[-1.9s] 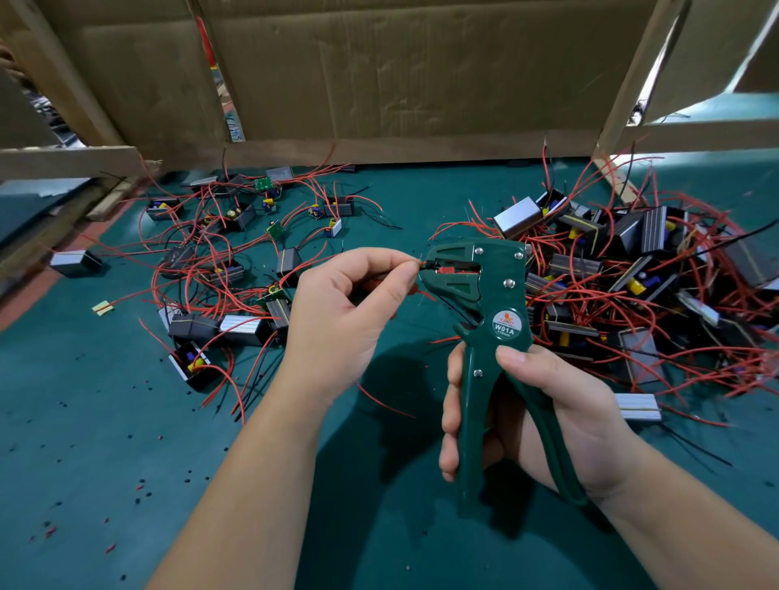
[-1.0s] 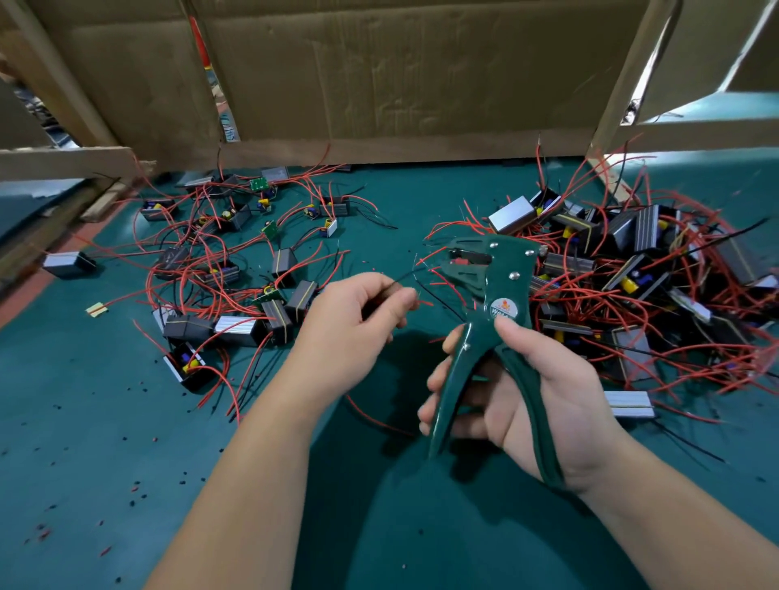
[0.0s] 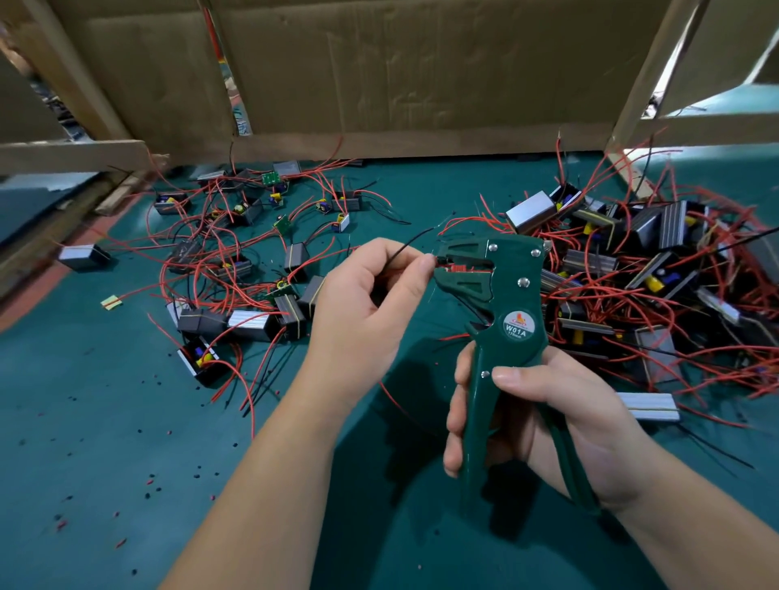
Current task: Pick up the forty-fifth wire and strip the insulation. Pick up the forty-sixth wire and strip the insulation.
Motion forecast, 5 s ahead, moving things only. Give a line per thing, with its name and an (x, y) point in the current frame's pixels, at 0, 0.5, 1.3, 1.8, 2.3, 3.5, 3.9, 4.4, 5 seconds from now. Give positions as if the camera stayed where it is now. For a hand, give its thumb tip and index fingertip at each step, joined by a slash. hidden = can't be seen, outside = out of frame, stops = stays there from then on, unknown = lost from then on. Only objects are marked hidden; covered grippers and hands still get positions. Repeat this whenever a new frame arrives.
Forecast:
green wire stripper: (510, 347) (531, 337) (554, 296) (554, 307) (521, 329) (543, 313) (512, 334) (499, 344) (505, 349)
small metal-cased module with wires: (382, 296) (394, 305) (524, 250) (509, 265) hidden hidden hidden hidden hidden
small metal-cased module with wires: (312, 292) (312, 292) (318, 292) (320, 292) (382, 328) (382, 340) (376, 338) stops
left hand: (427, 258)/(430, 276) (409, 253)/(417, 276) (367, 254)/(341, 234) (329, 303)/(314, 272) (368, 248)/(358, 257) (406, 268)/(418, 262) (407, 262)/(416, 264) (417, 262)/(422, 266) (425, 261)/(426, 269)
right hand: (484, 385)/(447, 377) (486, 350)/(487, 379) (510, 337)/(493, 289) (523, 346)/(504, 302) (526, 369)/(447, 292) (563, 330)/(475, 287) (527, 361)/(434, 344) (518, 370)/(431, 365) (533, 326)/(449, 379)

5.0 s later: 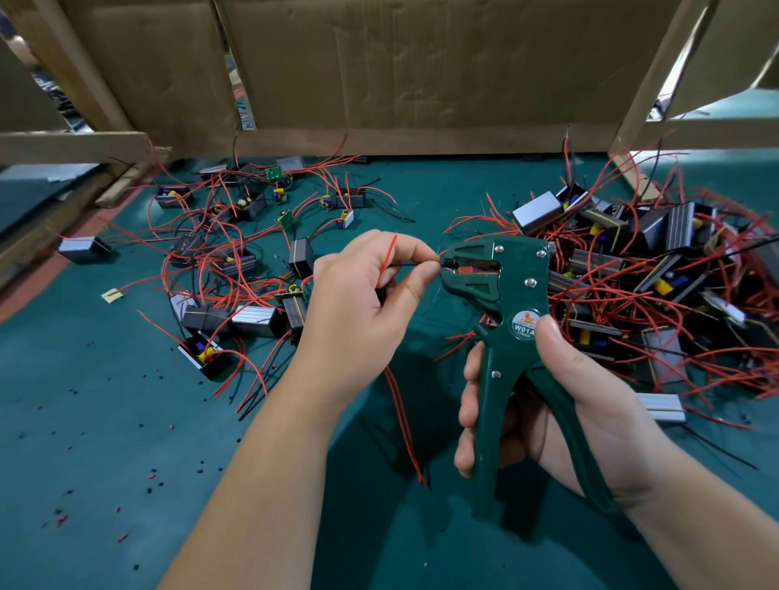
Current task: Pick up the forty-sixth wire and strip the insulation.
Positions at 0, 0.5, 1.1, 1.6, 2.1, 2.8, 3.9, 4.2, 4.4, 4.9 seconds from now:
green wire stripper: (516, 347) (521, 347) (530, 338) (531, 330) (516, 339) (510, 354) (526, 325) (570, 306) (555, 313) (555, 313)
small metal-cased module with wires: (380, 338) (385, 339) (393, 347) (397, 354) (392, 320) (391, 321) (453, 269) (670, 255) stops
small green circuit board with wires: (293, 290) (293, 290) (293, 290) (293, 290) (293, 290) (293, 290) (293, 290) (294, 279) (294, 274) (361, 229)
left hand: (434, 258)/(436, 266) (434, 258)/(440, 262) (413, 246)/(415, 259) (433, 261)/(464, 289) (422, 265)/(440, 290) (421, 265)/(432, 276) (368, 298)/(362, 228) (330, 311)/(322, 286) (309, 296)/(309, 262) (370, 254)/(358, 195)
right hand: (547, 324)/(457, 377) (574, 303)/(464, 379) (531, 284)/(463, 348) (538, 301)/(476, 353) (542, 357)/(457, 363) (512, 346)/(456, 383) (498, 370)/(463, 321) (540, 336)/(528, 308) (524, 346)/(515, 301) (554, 348)/(516, 305)

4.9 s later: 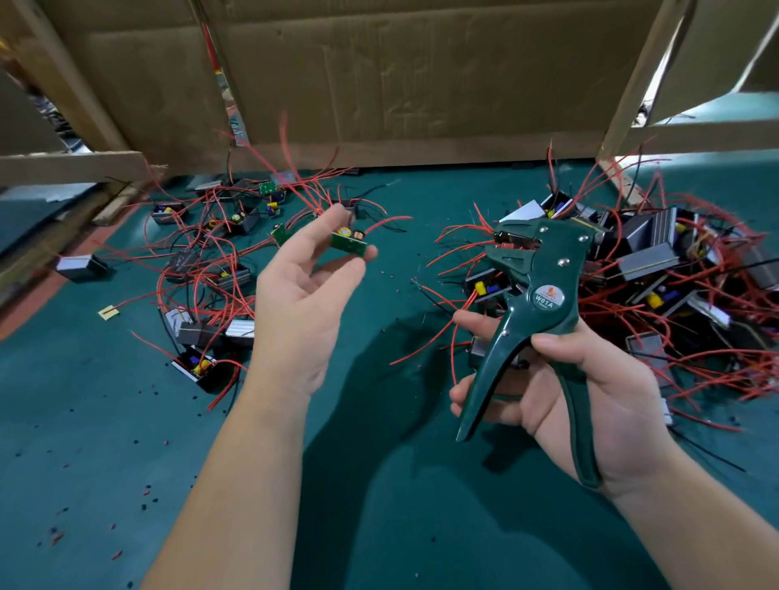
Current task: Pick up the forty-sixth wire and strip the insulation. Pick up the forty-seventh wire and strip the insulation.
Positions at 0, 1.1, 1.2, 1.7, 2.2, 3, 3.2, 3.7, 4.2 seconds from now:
small green circuit board with wires: (348, 242) (330, 298) stops
small metal-cased module with wires: hidden hidden (285, 313) (296, 296) (359, 259) (359, 261) (358, 259) (328, 283) (394, 368)
left hand: (359, 266)/(345, 209) (277, 315)/(283, 272) (272, 323)/(272, 283) (297, 302)/(285, 308) (422, 284)/(385, 250) (377, 253)/(352, 272) (347, 251)/(383, 229) (358, 240)/(373, 241) (435, 292)/(434, 295)
right hand: (536, 355)/(501, 312) (533, 360)/(489, 322) (534, 359)/(491, 322) (531, 359)/(485, 320) (534, 355)/(484, 320) (540, 350)/(472, 310) (546, 351)/(478, 318) (550, 346)/(478, 330) (554, 355)/(458, 301)

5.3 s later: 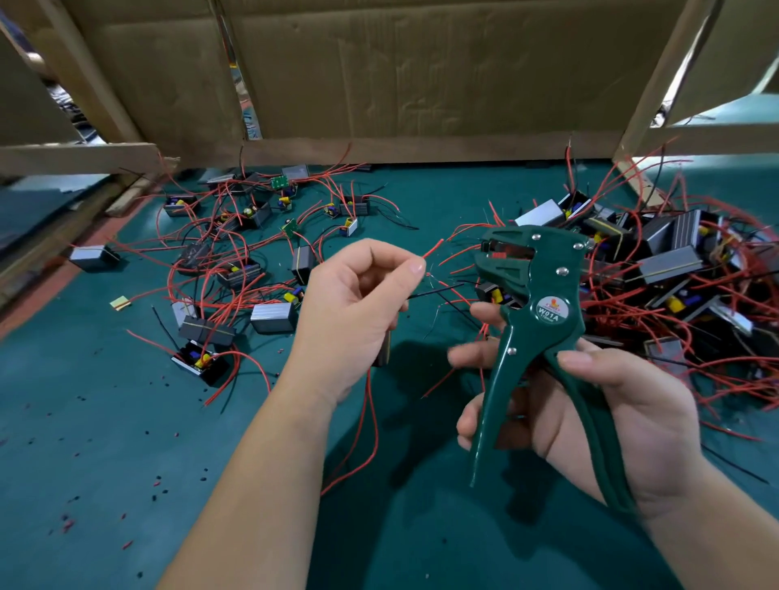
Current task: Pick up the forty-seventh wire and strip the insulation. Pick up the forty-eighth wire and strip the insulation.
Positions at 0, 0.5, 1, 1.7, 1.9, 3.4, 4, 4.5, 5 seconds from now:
green wire stripper: (540, 332) (525, 350) (521, 358) (521, 362) (522, 361) (518, 362) (524, 368) stops
small metal-cased module with wires: (382, 348) (364, 356) (367, 358) (363, 361) (364, 362) (386, 352) (387, 355) stops
left hand: (421, 262)/(425, 275) (431, 275)/(436, 281) (432, 276)/(440, 274) (431, 286)/(440, 280) (433, 287)/(442, 282) (437, 280)/(437, 282) (433, 279)/(437, 287) (439, 280)/(438, 291) (433, 282)/(434, 293)
right hand: (555, 370)/(458, 312) (552, 384)/(447, 345) (513, 367)/(463, 378) (511, 355)/(468, 387) (517, 357)/(468, 389) (516, 399)/(457, 376) (508, 379)/(468, 388) (519, 366)/(472, 388) (519, 362)/(474, 393)

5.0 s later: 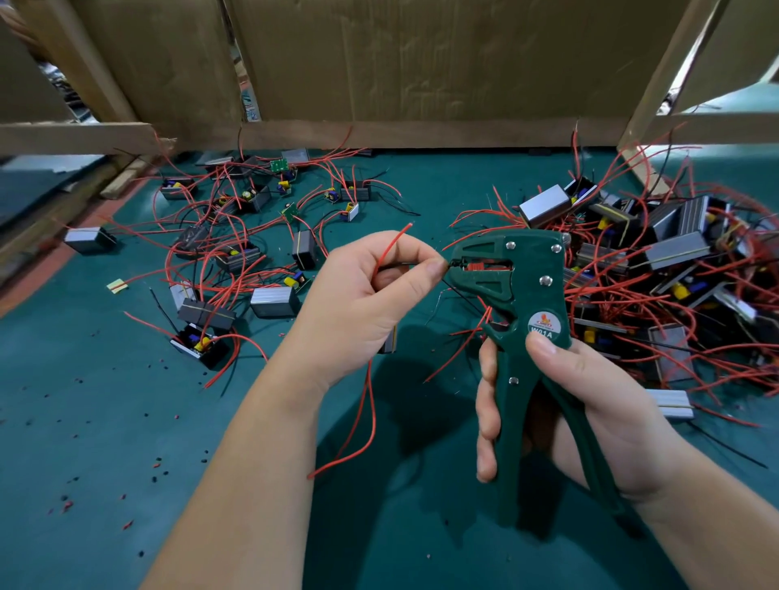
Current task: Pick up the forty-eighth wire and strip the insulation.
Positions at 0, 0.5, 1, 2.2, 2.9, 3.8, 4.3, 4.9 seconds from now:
green wire stripper: (533, 348) (545, 332) (488, 350) (564, 306) (556, 315) (550, 315) (546, 317) (542, 320)
small metal-cased module with wires: (388, 339) (397, 344) (427, 325) (651, 233) stops
small metal-cased module with wires: (274, 302) (274, 302) (274, 302) (398, 246) (431, 319) (410, 335) (405, 304) (410, 313)
left hand: (438, 263)/(440, 274) (418, 250)/(412, 268) (377, 208)/(399, 249) (420, 262)/(397, 213) (392, 251)/(373, 225) (407, 301)/(429, 297) (421, 271)/(414, 199) (460, 267)/(460, 273)
right hand: (527, 342)/(479, 374) (517, 318)/(491, 358) (508, 361)/(406, 371) (556, 330)/(487, 272) (569, 340)/(474, 286) (561, 339)/(472, 288) (556, 344)/(468, 288) (560, 333)/(448, 294)

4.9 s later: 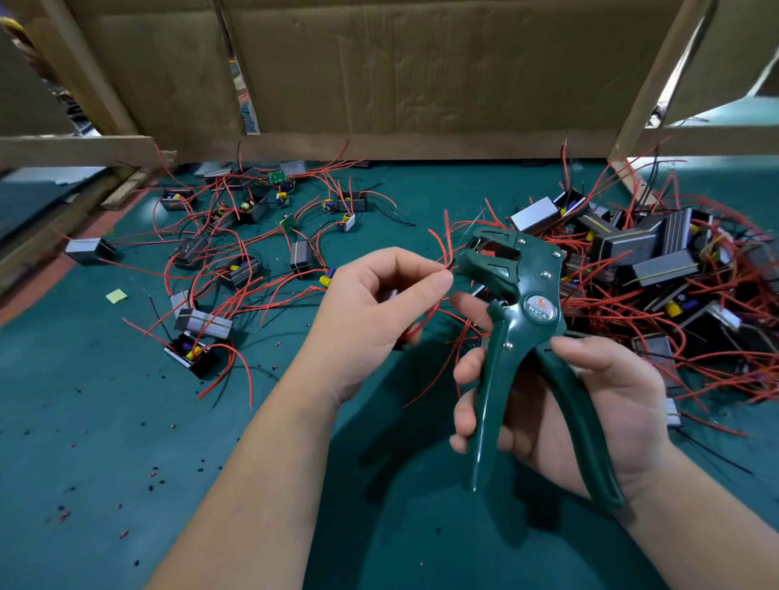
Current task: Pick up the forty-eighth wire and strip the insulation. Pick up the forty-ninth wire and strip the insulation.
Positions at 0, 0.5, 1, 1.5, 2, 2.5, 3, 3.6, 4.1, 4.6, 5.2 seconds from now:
green wire stripper: (528, 330) (534, 330) (522, 328) (553, 315) (561, 313) (529, 333) (512, 346) (506, 354) (501, 357) (504, 357) (529, 333)
small metal-cased module with wires: (402, 322) (417, 331) (428, 327) (413, 312) (415, 312) (377, 288) (380, 289) (385, 296) (386, 303) (385, 304) (386, 288)
left hand: (451, 278)/(451, 284) (461, 292)/(469, 295) (484, 323)/(481, 323) (475, 315)/(467, 317) (462, 282)/(468, 287) (426, 264)/(431, 269) (422, 270)/(430, 267) (422, 274)/(425, 276) (418, 282)/(420, 284) (415, 284)/(420, 281) (393, 296)/(417, 282)
right hand: (544, 342)/(439, 304) (539, 328)/(448, 298) (551, 336)/(455, 343) (583, 332)/(463, 302) (594, 333)/(470, 304) (542, 364)/(441, 337) (518, 383)/(451, 371) (476, 367)/(460, 382) (474, 372)/(455, 386) (476, 351)/(459, 391) (525, 336)/(470, 350)

